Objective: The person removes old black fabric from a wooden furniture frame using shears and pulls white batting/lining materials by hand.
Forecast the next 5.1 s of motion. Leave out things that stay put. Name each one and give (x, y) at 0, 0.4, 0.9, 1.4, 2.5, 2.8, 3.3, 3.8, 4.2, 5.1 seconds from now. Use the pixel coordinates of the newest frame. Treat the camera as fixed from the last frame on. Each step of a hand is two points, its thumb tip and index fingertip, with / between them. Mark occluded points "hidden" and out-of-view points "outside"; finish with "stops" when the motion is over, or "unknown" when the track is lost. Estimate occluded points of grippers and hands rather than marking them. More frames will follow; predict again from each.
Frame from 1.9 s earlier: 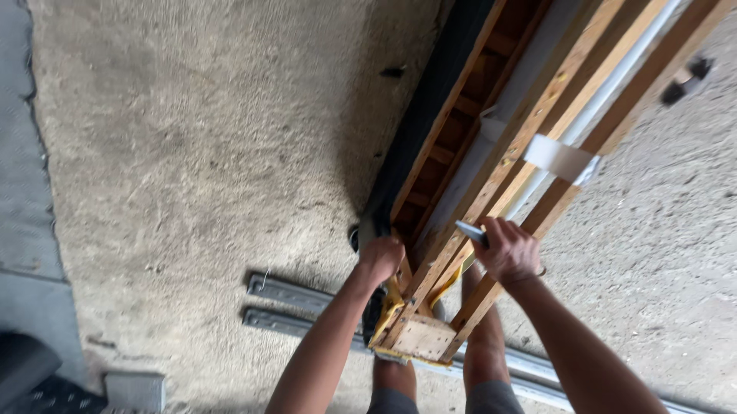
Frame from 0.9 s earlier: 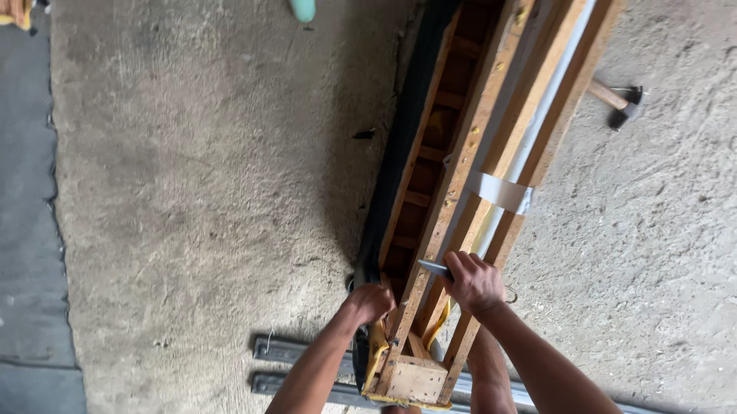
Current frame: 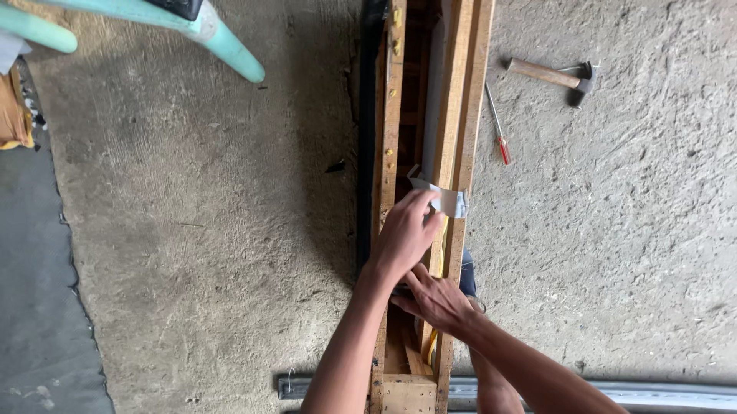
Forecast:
wooden furniture frame with black fabric: (420, 190) (398, 172) (398, 172) (398, 172) (398, 172) (398, 172) (398, 172) (398, 172) (398, 172) (417, 167)
large metal shears: (409, 294) (475, 255) (466, 201) (462, 182) (455, 172) (456, 172) (454, 172) (477, 174) (455, 268) (389, 269)
white lining strip: (435, 198) (428, 192) (387, 252) (395, 243) (378, 240) (381, 245) (385, 246) (316, 245) (162, 146) hidden
left hand: (440, 212)/(435, 191) (452, 182)/(439, 177) (442, 166)/(433, 175) (445, 153)/(439, 165) (441, 156)/(436, 167) (441, 159)/(436, 170) (439, 159)/(435, 173) (318, 163)/(324, 161) (242, 237)/(230, 225) (332, 335)/(327, 331)
right hand: (397, 301)/(407, 273) (477, 263)/(473, 266) (463, 203)/(468, 212) (458, 182)/(466, 193) (450, 172)/(460, 184) (450, 172)/(459, 183) (451, 175)/(456, 188) (471, 177)/(472, 193) (443, 270)/(450, 270) (372, 271)/(390, 270)

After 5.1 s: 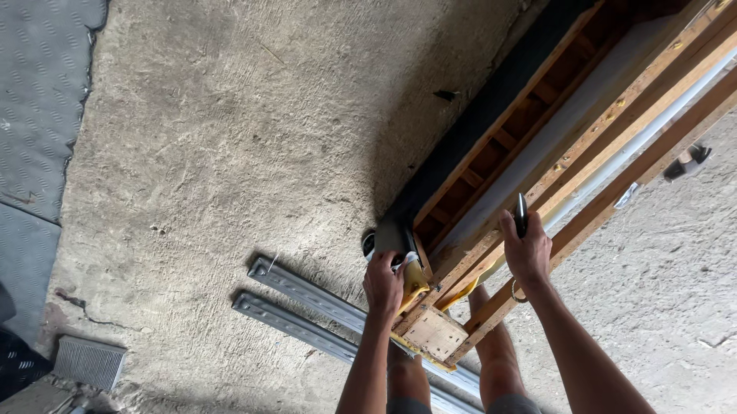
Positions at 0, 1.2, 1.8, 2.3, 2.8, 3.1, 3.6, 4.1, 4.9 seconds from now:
wooden furniture frame with black fabric: (553, 155) (527, 161) (548, 137) (563, 118) (569, 105) stops
large metal shears: (522, 221) (481, 222) (518, 220) (539, 220) (555, 238) (581, 232) (633, 216) outside outside
left hand: (405, 261)/(396, 255) (435, 277)/(418, 252) (442, 251)/(430, 231) (445, 244)/(434, 219) (478, 240)/(459, 217) (589, 282)/(555, 253) (655, 245)/(640, 231) outside outside
right hand: (504, 214)/(514, 224) (472, 218)/(480, 219) (506, 218)/(507, 223) (534, 231)/(532, 222) (548, 249)/(543, 247) (567, 237)/(555, 225) (712, 233)/(697, 218) outside outside

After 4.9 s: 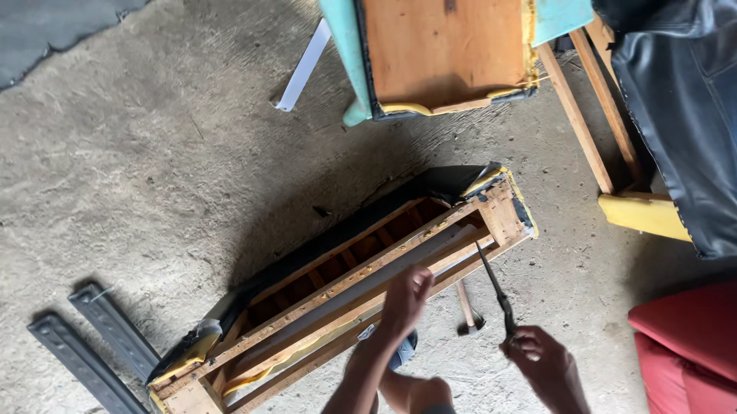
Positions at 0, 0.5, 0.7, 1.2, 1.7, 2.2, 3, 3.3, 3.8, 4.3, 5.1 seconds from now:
wooden furniture frame with black fabric: (346, 293) (349, 280) (354, 275) (360, 274) (361, 277) (356, 282) (350, 285) (351, 285) (348, 282) (344, 281) (342, 286)
large metal shears: (503, 301) (518, 247) (522, 233) (514, 206) (480, 198) (476, 200) (480, 196) (481, 196) (481, 191) (472, 197) (478, 190)
left hand: (432, 278)/(431, 277) (439, 209)/(434, 210) (453, 193)/(443, 192) (458, 187)/(455, 196) (461, 189)/(458, 190) (446, 195)/(443, 193) (400, 238)/(401, 249) stops
right hand: (503, 347)/(511, 335) (522, 288)/(539, 281) (525, 274)/(549, 261) (535, 234)/(533, 214) (499, 221)/(505, 209) (496, 213)/(504, 207) (497, 206)/(495, 196) (496, 202)/(493, 190) (493, 198)/(490, 191) (477, 204)/(484, 200) (483, 191)/(486, 187)

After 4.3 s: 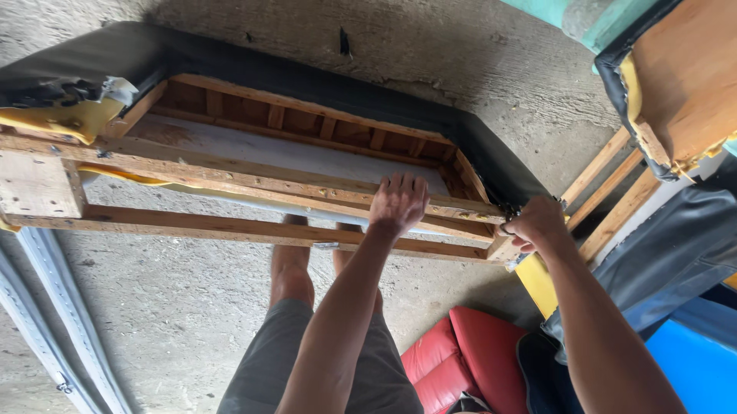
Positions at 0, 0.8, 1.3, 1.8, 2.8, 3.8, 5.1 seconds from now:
large metal shears: (509, 216) (497, 204) (482, 190) (483, 189) (484, 186) (475, 186) (501, 160)
left hand: (422, 185)/(411, 194) (424, 183)/(414, 192) (424, 183)/(412, 190) (428, 182)/(415, 191) (430, 184)/(417, 192) (430, 183)/(417, 192) (473, 200)/(463, 202)
right hand: (506, 226)/(516, 230) (499, 208)/(507, 209) (480, 192)/(493, 196) (477, 191)/(487, 196) (477, 187)/(486, 194) (467, 192)/(489, 188) (491, 189)/(510, 178)

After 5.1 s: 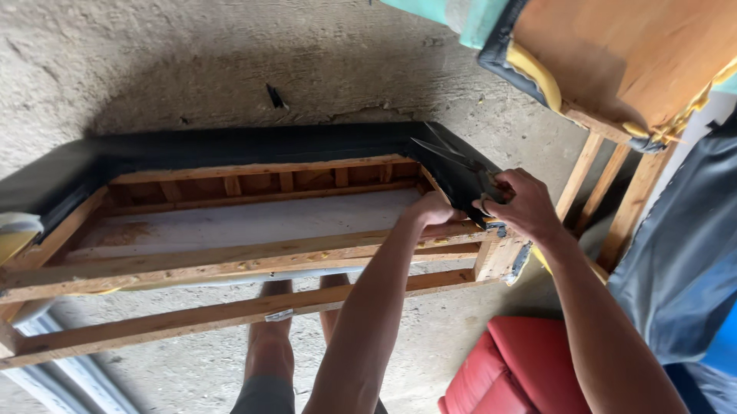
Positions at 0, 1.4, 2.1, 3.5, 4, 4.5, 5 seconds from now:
wooden furniture frame with black fabric: (271, 224) (290, 228) (282, 228) (302, 235) (307, 237) (310, 242) (302, 228)
large metal shears: (478, 170) (477, 154) (480, 163) hidden hidden (488, 164) (471, 178)
small black and grey fabric scrap: hidden (448, 218) (262, 192) hidden hidden hidden outside
left hand: (466, 217)/(457, 220) (450, 219)/(447, 227) (256, 195)/(250, 192) (465, 188)/(460, 199) (457, 197)/(447, 218) (357, 240)/(353, 244) (345, 240)/(338, 253)
right hand: (475, 206)/(495, 187) (475, 186)/(488, 183) (478, 197)/(493, 193) (457, 214)/(460, 212) (452, 217)/(457, 216) (465, 210)/(472, 210) (471, 202)/(478, 206)

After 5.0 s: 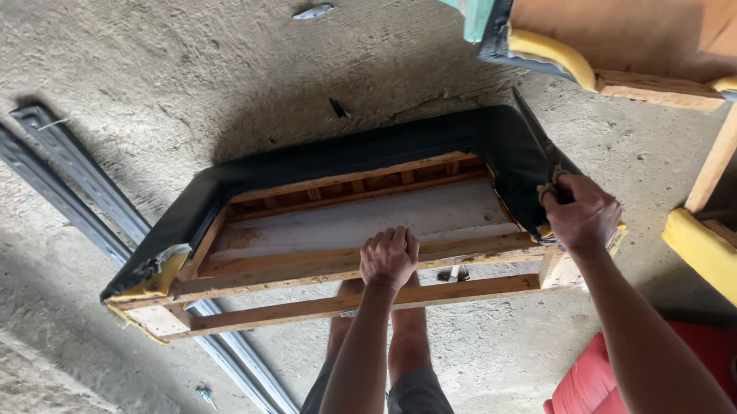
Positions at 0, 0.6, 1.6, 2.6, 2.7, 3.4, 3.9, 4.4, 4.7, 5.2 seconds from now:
wooden furniture frame with black fabric: (368, 221) (386, 222) stops

